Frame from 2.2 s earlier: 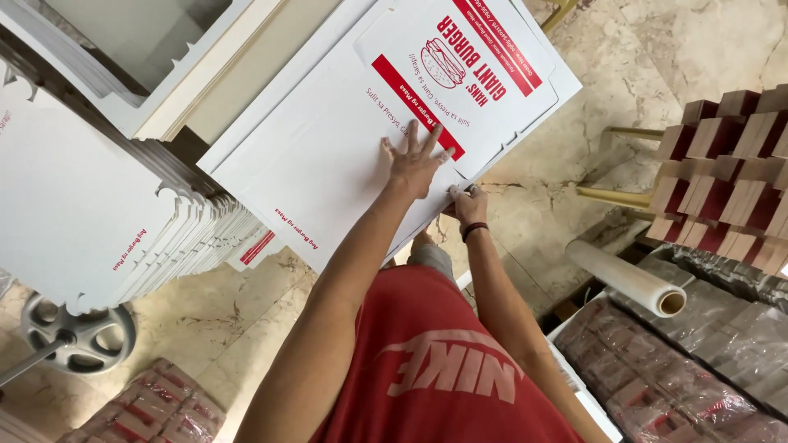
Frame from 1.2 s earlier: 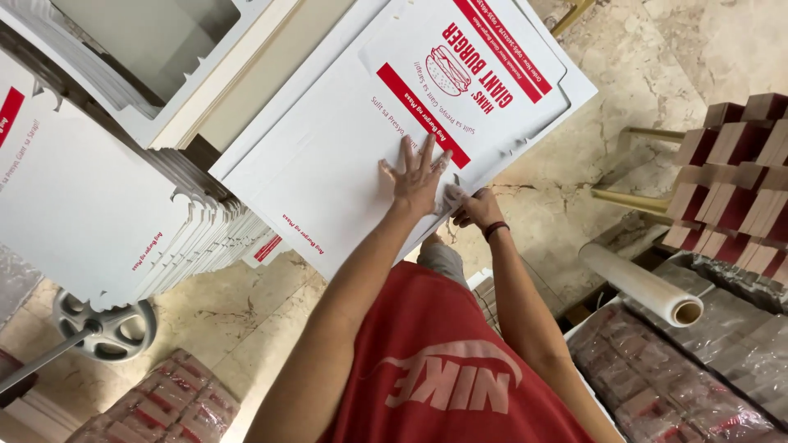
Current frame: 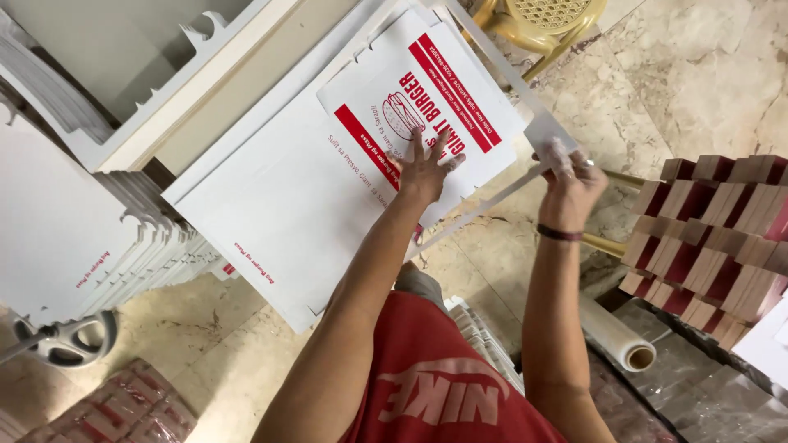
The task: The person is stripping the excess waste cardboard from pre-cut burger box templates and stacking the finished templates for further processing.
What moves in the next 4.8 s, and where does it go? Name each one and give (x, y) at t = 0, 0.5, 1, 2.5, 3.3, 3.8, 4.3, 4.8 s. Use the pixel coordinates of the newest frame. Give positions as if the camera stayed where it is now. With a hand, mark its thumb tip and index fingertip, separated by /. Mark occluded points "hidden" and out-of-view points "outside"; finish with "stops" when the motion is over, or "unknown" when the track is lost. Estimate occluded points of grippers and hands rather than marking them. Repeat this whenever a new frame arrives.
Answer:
printed burger box template: (345, 170) (343, 170) (336, 197) (342, 192) (451, 277) (357, 395) (388, 323) (334, 197)
left hand: (429, 190)/(461, 157) (325, 246)/(338, 208) (290, 304)/(298, 258) (285, 258)/(294, 216) (318, 372)/(334, 333) (203, 233)/(213, 213) (199, 329)/(197, 312) (226, 242)/(192, 238)
right hand: (552, 146)/(557, 141) (483, 212)/(471, 214) (299, 320)/(311, 330) (272, 337)/(276, 356) (523, 401)/(517, 375) outside (594, 351)/(597, 298) (443, 68)/(466, 37)

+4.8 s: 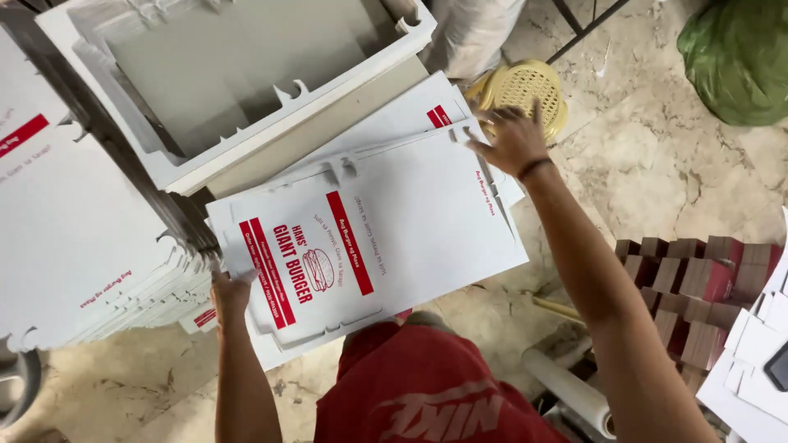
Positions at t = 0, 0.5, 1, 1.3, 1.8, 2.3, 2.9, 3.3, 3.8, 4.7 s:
printed burger box template: (369, 236) (369, 229) (366, 218) (374, 215) (368, 213) (372, 213) (375, 220) (376, 213) (373, 221) (388, 211)
left hand: (259, 269)/(223, 264) (279, 304)/(243, 306) (497, 219)/(485, 177) (486, 217)/(482, 176) (484, 202)/(478, 176) (480, 216)/(487, 179) (473, 218)/(476, 187) (399, 272)/(400, 243) (398, 282)/(396, 236) (346, 275)/(331, 246)
right hand: (470, 146)/(486, 128) (507, 208)/(504, 208) (495, 188)/(506, 197) (505, 194)/(517, 210) (504, 212)/(515, 227) (505, 215)/(498, 221) (518, 209)/(509, 222) (418, 265)/(422, 277) (420, 270)/(415, 287) (439, 278)/(430, 293)

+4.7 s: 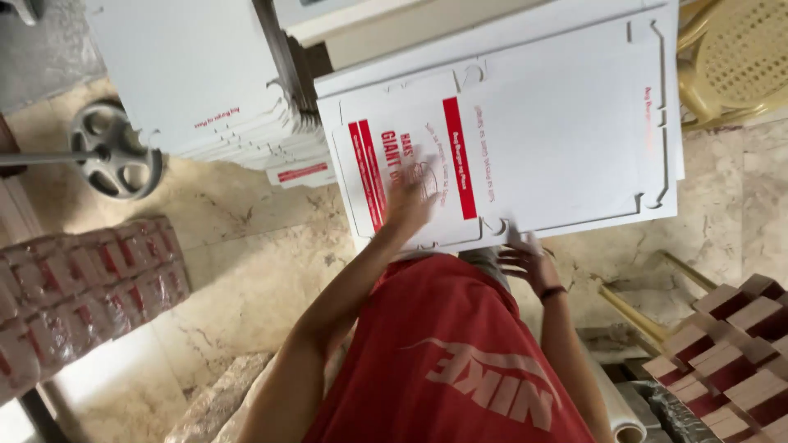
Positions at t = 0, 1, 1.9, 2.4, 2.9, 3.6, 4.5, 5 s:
white cardboard waste frame: hidden (494, 151) (491, 163) (509, 138) (511, 13) outside outside outside
left hand: (432, 195)/(428, 159) (357, 222)/(340, 221) (343, 223)/(338, 226) (303, 206)/(306, 221) (236, 79)/(242, 117) (208, 26)/(208, 33) outside outside
right hand: (527, 235)/(509, 245) (657, 139)/(672, 145) (705, 113)/(704, 110) (772, 55)/(757, 60) outside outside outside outside

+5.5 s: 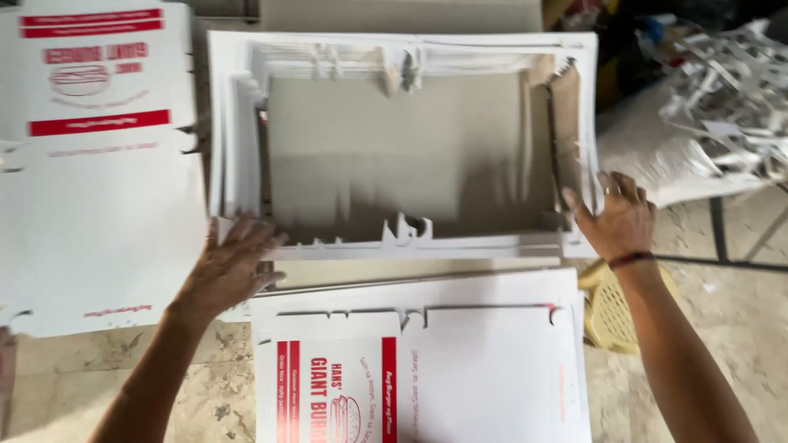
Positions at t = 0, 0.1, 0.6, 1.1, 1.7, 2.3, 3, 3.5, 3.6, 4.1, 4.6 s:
white cardboard waste frame: (404, 148) (404, 147) (419, 146) (418, 143) (420, 145) (399, 147) (407, 137) (410, 140) (409, 142) (403, 138) (401, 114)
left hand: (277, 272)/(283, 231) (277, 260)/(265, 207) (225, 203)/(211, 196) (228, 213)/(219, 197) (218, 225)/(209, 194) (195, 205)/(189, 190) (225, 167)/(255, 127) (223, 207)/(222, 179) (223, 207)/(220, 179) (201, 171)/(189, 135) (175, 107)/(153, 60)
right hand: (568, 195)/(601, 174) (575, 184)/(609, 166) (614, 168)/(618, 168) (616, 157)/(622, 150) (597, 165)/(601, 157) (599, 172)/(597, 163) (599, 166)/(602, 159) (601, 167)/(594, 159) (601, 168)/(598, 159) (610, 160)/(606, 157) (641, 126)/(641, 123)

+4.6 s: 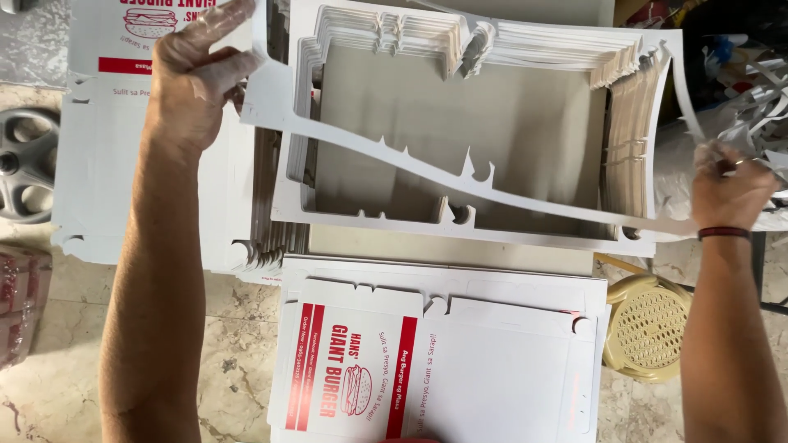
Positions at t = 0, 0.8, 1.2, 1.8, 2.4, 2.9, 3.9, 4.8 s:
printed burger box template: (433, 369) (433, 369) (433, 369) (433, 369) (433, 369) (433, 369) outside (157, 114)
white cardboard waste frame: (468, 98) (466, 127) (467, 134) (453, 132) (460, 152) stops
left hand: (262, 58)/(251, 8) (258, 136)/(248, 99) (266, 168)/(262, 136) (325, 236)/(324, 181) (336, 223)/(323, 163) (265, 196)/(240, 175) (192, 425)/(195, 402) outside
right hand: (705, 147)/(706, 144) (688, 162)/(692, 159) (667, 176)/(674, 173) (585, 234)/(606, 198) (582, 247)/(603, 216) (670, 244)/(694, 240) outside (173, 247)/(204, 241)

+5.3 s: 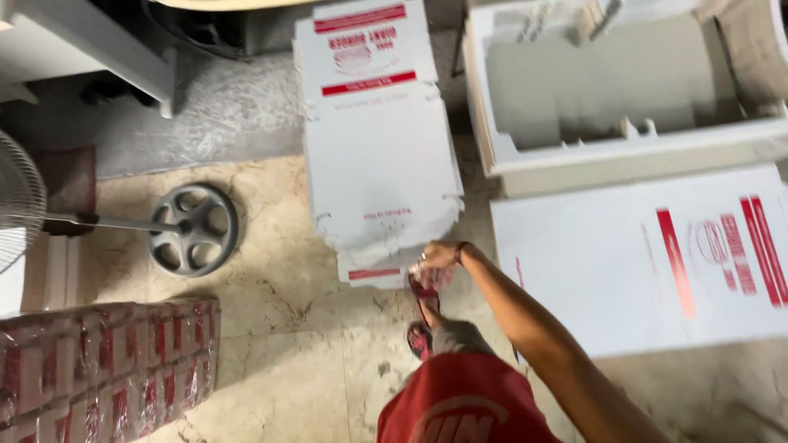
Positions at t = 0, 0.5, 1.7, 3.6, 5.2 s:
printed burger box sheets with borders: (646, 265) (646, 265) (606, 255) (591, 261) (650, 265)
right hand: (416, 274)/(418, 278) outside/(719, 420) outside (782, 326)/(769, 309) outside

